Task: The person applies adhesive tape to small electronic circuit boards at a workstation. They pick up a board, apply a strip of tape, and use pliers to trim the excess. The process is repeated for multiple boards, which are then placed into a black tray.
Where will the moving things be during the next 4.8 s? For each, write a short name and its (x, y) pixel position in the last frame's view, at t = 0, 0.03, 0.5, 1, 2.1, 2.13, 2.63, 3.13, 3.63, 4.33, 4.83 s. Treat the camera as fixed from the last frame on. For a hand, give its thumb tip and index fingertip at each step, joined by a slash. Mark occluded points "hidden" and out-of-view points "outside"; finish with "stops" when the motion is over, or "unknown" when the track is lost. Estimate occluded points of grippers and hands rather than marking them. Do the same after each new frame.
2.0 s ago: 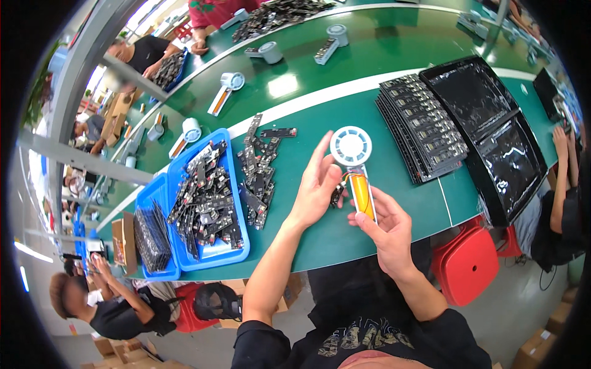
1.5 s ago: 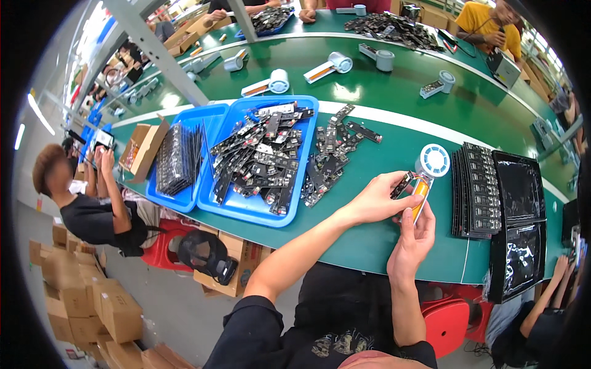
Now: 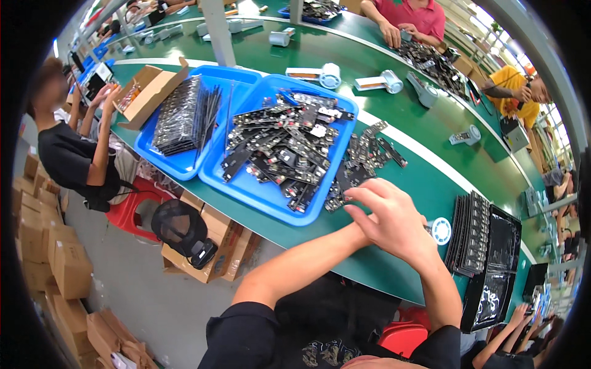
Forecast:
light blue handheld fan with orange battery: (434, 231) (434, 231) (409, 242) (432, 232) (419, 232) stops
small black circuit board: hidden hidden hidden (415, 231) (395, 205) (395, 204) (398, 214) (383, 229) (390, 235) (386, 235) (393, 232)
blue-handled cutting pliers: (289, 98) (289, 98) (292, 97) hidden (414, 274) (412, 274) (414, 276) (392, 278) (379, 247) (378, 239) (377, 239)
left hand: (416, 237)/(423, 227) (416, 237)/(422, 227) (425, 237)/(432, 221) (419, 241)/(416, 230) (393, 214)/(405, 202) (391, 212)/(403, 202) (399, 215)/(406, 208) (394, 223)/(398, 213) (399, 225)/(403, 215) stops
right hand: (352, 211)/(353, 196) (342, 208)/(343, 194) (296, 97)/(304, 97) (280, 96)/(282, 96) (430, 278)/(430, 286) (427, 277)/(430, 283) (413, 288)/(433, 278) (416, 290)/(409, 272) (399, 260)/(410, 251) (397, 254)/(409, 247) (398, 253)/(407, 246)

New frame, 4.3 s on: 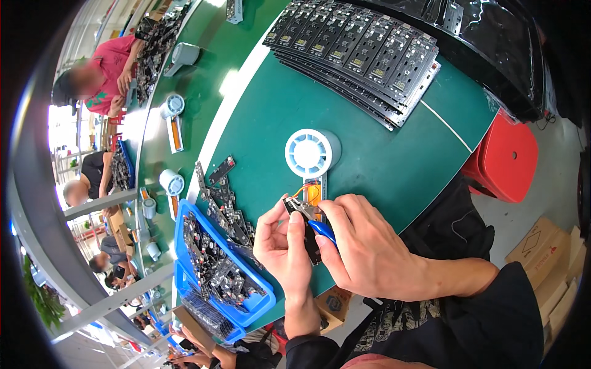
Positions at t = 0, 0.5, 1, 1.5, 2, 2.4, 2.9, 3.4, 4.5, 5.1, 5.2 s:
blue-handled cutting pliers: (316, 222) (315, 223) (317, 223) (317, 221) (323, 222) (334, 232) (317, 224) stops
left hand: (293, 216)/(283, 201) (293, 214)/(286, 201) (297, 216)/(284, 197) (288, 214)/(282, 200) (277, 212)/(279, 196) (284, 214)/(280, 198) (289, 216)/(278, 200) (291, 216)/(278, 200) (294, 215)/(280, 198) (287, 215)/(281, 201) (286, 215)/(281, 200)
right hand: (321, 242)/(326, 205) (319, 245)/(325, 209) (320, 240)/(326, 203) (317, 237)/(317, 213) (326, 215)/(315, 223) (336, 248)/(336, 211) (321, 243)/(326, 203) (321, 244)/(325, 202) (323, 243)/(326, 205) (319, 240)/(322, 203) (319, 238)/(320, 205)

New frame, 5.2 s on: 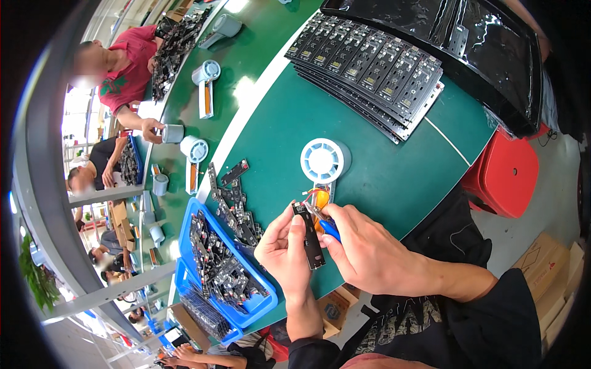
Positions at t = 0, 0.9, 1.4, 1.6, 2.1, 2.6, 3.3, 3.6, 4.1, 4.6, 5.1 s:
light blue handheld fan with orange battery: (324, 182) (324, 182) (324, 182) (324, 182) (324, 182) (336, 166) (148, 303) (179, 313) (185, 312) stops
small black circuit board: (308, 235) (279, 198) (285, 191) (288, 188) (291, 174) (285, 165) hidden hidden hidden hidden (282, 168)
blue-handled cutting pliers: (326, 225) (371, 232) (389, 168) (369, 143) (282, 104) (290, 111) stops
light blue handheld fan with orange battery: (193, 160) (193, 160) (193, 160) (193, 160) (193, 160) (193, 160) (193, 160) (193, 160) (193, 160) (193, 160) (211, 129)
left hand: (295, 217)/(291, 204) (280, 197)/(267, 184) (284, 189)/(274, 178) (287, 189)/(277, 178) (294, 179)/(285, 171) (295, 178)/(285, 167) (330, 146)/(320, 135) (322, 146)/(307, 135) (307, 169)/(294, 159) (299, 179)/(284, 169) (289, 179)/(276, 169)
right hand: (326, 240)/(328, 210) (366, 248)/(355, 223) (387, 183)/(382, 146) (373, 157)/(353, 119) (288, 109)/(270, 96) (369, 146)/(317, 146) (163, 309)/(143, 285) (189, 314)/(174, 305) (200, 313)/(180, 300) (176, 302)/(166, 288) (238, 102)/(208, 100)

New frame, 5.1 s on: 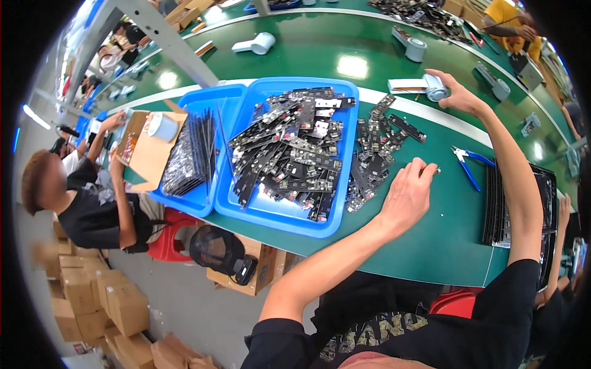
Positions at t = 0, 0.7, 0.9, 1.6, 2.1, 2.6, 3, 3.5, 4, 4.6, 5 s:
small black circuit board: (434, 171) (404, 161) (419, 189) (442, 199) (434, 194) (409, 210) (426, 197) (412, 211) (410, 218) stops
light blue handheld fan with orange battery: (420, 88) (459, 229) (449, 231) (456, 232) (459, 232) (450, 229) (457, 231) stops
left hand: (426, 180)/(430, 166) (416, 155)/(412, 140) (433, 190)/(435, 181) (451, 221)/(454, 206) (441, 216)/(442, 205) (424, 216)/(422, 211) (441, 207)/(435, 205) (427, 219)/(425, 214) (423, 224)/(428, 219) (418, 227)/(426, 212) (418, 227)/(427, 208)
right hand: (438, 103)/(425, 72) (468, 228)/(463, 227) (458, 226)/(459, 223) (427, 249)/(443, 244) (434, 253)/(444, 243) (455, 225)/(467, 223) (427, 264)/(436, 252) (427, 251)/(440, 238) (433, 244)/(445, 229) (434, 237)/(440, 228) (432, 236)/(439, 228)

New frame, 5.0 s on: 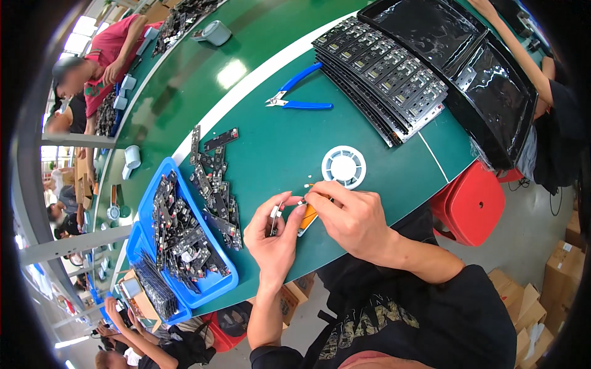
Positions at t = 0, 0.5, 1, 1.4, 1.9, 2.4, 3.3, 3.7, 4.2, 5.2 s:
small black circuit board: (274, 220) (273, 221) (283, 217) (288, 207) (299, 192) (288, 188) (294, 217) (297, 219) (295, 217) (300, 216)
left hand: (300, 210)/(285, 191) (301, 208)/(286, 191) (307, 205)/(295, 190) (310, 199)/(298, 180) (318, 190)/(309, 173) (297, 188)/(283, 167) (299, 210)/(294, 193) stops
right hand: (320, 204)/(313, 196) (319, 213)/(316, 198) (319, 202)/(316, 196) (321, 196)/(321, 192) (328, 186)/(328, 185) (329, 181)/(330, 181) (322, 203)/(316, 194) stops

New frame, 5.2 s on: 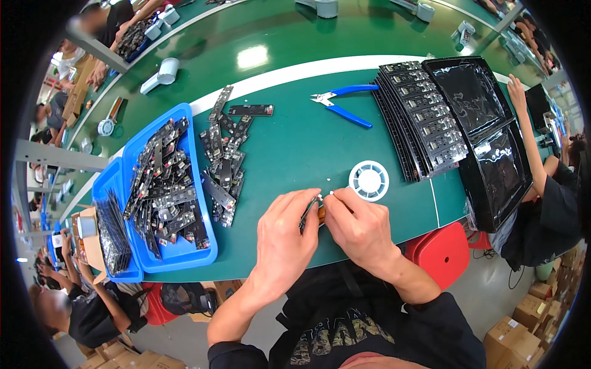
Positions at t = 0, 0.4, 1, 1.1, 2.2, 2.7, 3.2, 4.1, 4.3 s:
small black circuit board: (308, 213) (308, 214) (309, 215) (310, 214) (299, 206) (305, 211) (294, 207) (305, 209) (307, 209)
right hand: (332, 207)/(328, 199) (331, 209)/(329, 199) (334, 211)/(330, 199) (334, 211)/(331, 200) (347, 212)/(343, 197) (339, 212)/(343, 208) (329, 202)/(334, 197) (343, 199)/(341, 197) (342, 201)/(341, 193)

